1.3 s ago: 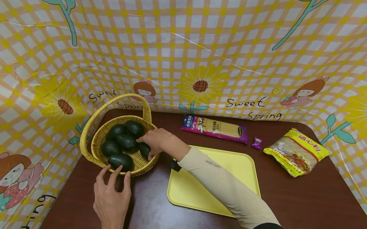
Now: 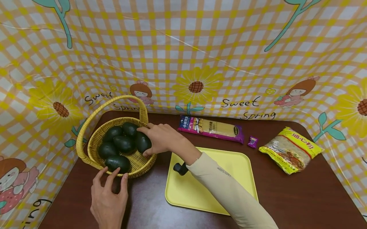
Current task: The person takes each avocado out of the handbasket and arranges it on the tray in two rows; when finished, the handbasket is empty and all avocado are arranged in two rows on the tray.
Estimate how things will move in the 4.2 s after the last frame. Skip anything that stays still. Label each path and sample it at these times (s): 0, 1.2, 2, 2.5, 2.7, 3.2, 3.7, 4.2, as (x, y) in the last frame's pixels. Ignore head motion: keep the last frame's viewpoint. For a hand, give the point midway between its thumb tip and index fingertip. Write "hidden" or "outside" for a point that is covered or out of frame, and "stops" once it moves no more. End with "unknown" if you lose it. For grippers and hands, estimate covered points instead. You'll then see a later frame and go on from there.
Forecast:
dark green avocado: (143, 143) (168, 145) (179, 152) (180, 153) (180, 153) (178, 152) stops
right hand: (151, 142) (175, 145) (186, 150) (187, 151) (187, 151) (186, 151) (174, 146) (154, 154)

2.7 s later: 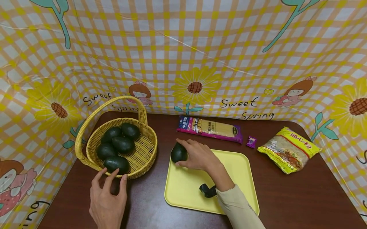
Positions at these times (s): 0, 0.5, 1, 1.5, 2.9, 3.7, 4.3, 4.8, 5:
dark green avocado: (116, 165) (116, 165) (116, 165) (116, 165) (116, 165) (117, 165) (118, 165) (122, 163) (124, 160)
right hand: (186, 151) (185, 151) (174, 146) (153, 155) (133, 162) (128, 162) (128, 164) (131, 162) (132, 159)

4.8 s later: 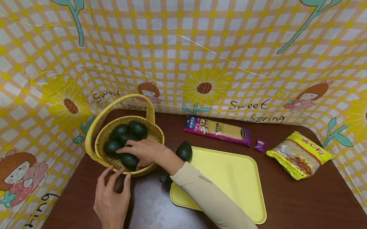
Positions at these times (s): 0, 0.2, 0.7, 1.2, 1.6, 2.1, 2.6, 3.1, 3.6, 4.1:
dark green avocado: (129, 160) (131, 158) (140, 151) (150, 151) (157, 151) (169, 151) (182, 149) (192, 149) (200, 151) (201, 155)
right hand: (138, 159) (139, 157) (147, 152) (158, 150) (165, 151) (177, 150) (190, 148) (200, 148) (208, 150) (209, 154)

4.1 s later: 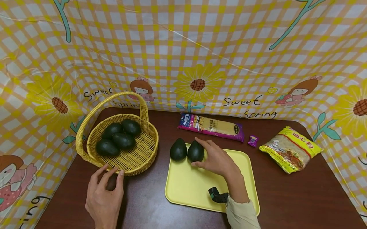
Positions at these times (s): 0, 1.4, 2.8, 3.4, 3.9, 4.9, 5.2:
right hand: (203, 150) (200, 149) (158, 145) (148, 144) (142, 142) (133, 142) (132, 144)

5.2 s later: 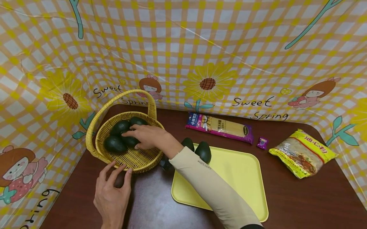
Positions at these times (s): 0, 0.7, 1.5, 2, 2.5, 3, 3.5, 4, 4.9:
dark green avocado: (131, 140) (132, 144) (132, 149) (135, 150) (138, 149) (143, 146) (148, 146) (158, 145) (184, 150)
right hand: (139, 141) (141, 144) (141, 149) (143, 150) (145, 149) (150, 147) (155, 148) (165, 149) (191, 153)

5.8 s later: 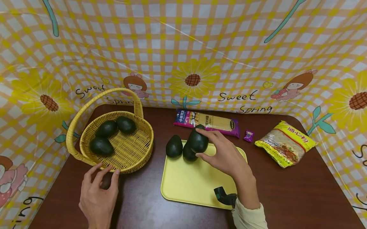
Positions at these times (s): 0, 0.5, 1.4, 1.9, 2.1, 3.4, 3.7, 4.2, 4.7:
dark green avocado: (198, 140) (207, 140) (208, 148) stops
right hand: (206, 142) (216, 143) (216, 150) (216, 152) (216, 151) (199, 148) (190, 148) (175, 143) (154, 144)

